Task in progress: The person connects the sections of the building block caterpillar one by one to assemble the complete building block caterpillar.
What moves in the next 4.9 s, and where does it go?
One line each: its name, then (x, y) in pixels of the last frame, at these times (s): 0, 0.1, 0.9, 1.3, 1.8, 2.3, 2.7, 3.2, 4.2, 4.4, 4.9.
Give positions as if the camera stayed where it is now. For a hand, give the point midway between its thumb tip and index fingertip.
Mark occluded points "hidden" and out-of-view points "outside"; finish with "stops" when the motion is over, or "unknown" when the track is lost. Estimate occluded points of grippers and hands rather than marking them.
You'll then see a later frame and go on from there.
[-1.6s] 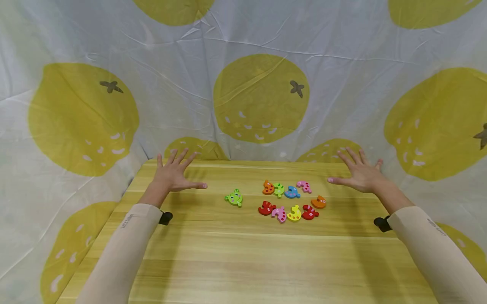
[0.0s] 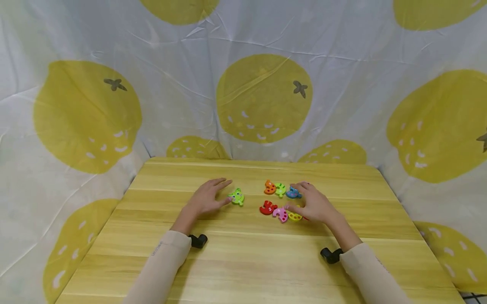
red caterpillar block: (268, 208) (268, 208) (267, 208) (259, 206) (249, 204) (248, 205) (248, 205) (246, 206) (246, 207) (244, 205) (243, 204)
left hand: (227, 191) (229, 192) (232, 196) (232, 196) (232, 197) (232, 197) (233, 198) (233, 198) (236, 200) stops
right hand: (283, 196) (277, 199) (261, 208) (253, 207) (241, 205) (240, 207) (240, 207) (252, 199) (262, 192) stops

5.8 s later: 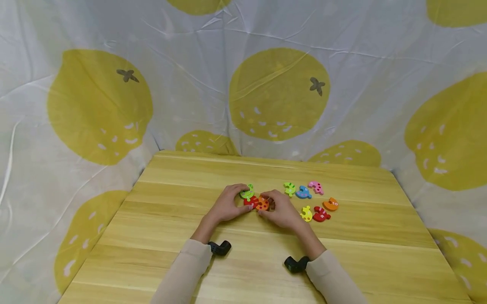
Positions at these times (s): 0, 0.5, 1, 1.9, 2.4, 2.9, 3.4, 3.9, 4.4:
pink spotted caterpillar block: (293, 214) (293, 214) (293, 214) (293, 214) (293, 214) (291, 215) (287, 215) (282, 208) (274, 203)
right hand: (254, 204) (254, 205) (254, 205) (256, 206) (277, 205) (283, 217) (280, 218) (276, 209) (267, 203)

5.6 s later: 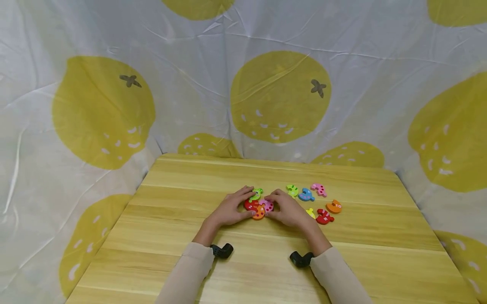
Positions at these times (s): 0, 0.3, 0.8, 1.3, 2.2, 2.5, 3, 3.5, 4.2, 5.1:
green caterpillar body block: (292, 191) (292, 191) (292, 191) (292, 191) (292, 191) (292, 191) (287, 193) (277, 197) (273, 199) (274, 200)
right hand: (259, 207) (259, 208) (260, 207) (273, 202) (287, 192) (286, 192) (281, 195) (272, 199) (267, 199) (267, 201)

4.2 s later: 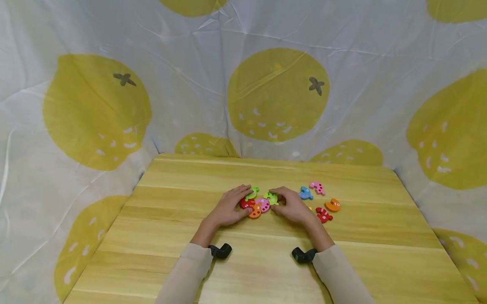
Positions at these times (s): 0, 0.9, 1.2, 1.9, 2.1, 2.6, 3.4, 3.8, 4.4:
blue caterpillar block: (305, 193) (305, 193) (305, 193) (305, 194) (306, 194) (303, 197) (302, 197) (297, 197) (284, 197)
right hand: (265, 199) (266, 200) (273, 197) (298, 193) (300, 194) (298, 196) (297, 197) (291, 198) (278, 198)

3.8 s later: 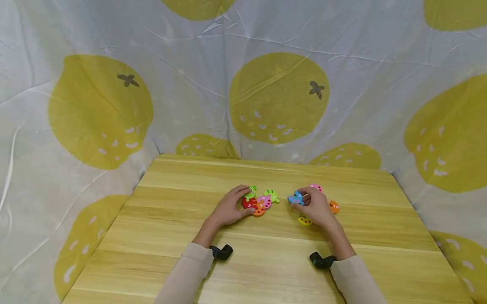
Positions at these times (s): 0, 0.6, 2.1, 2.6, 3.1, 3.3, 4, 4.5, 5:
blue caterpillar block: (296, 198) (284, 198) (278, 202) stops
yellow caterpillar block: (305, 220) (305, 220) (305, 220) (305, 220) (307, 217) (307, 217) (304, 214) (297, 208) (292, 204)
right hand: (290, 199) (278, 199) (278, 201) (294, 205) (301, 216) (300, 218) (296, 214) (290, 208) (285, 204)

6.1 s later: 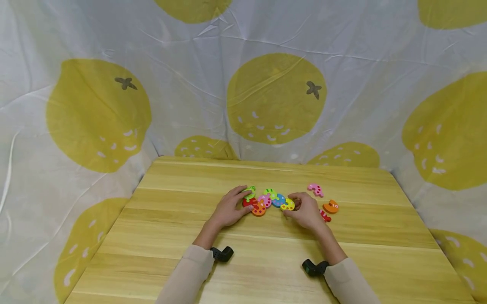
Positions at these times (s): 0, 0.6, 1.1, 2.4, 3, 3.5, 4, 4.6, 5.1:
red caterpillar block: (325, 216) (325, 216) (325, 216) (322, 218) (322, 217) (320, 209) (305, 201) (293, 199) (293, 201)
right hand: (281, 205) (279, 207) (285, 207) (313, 218) (314, 218) (311, 211) (298, 204) (287, 202) (287, 204)

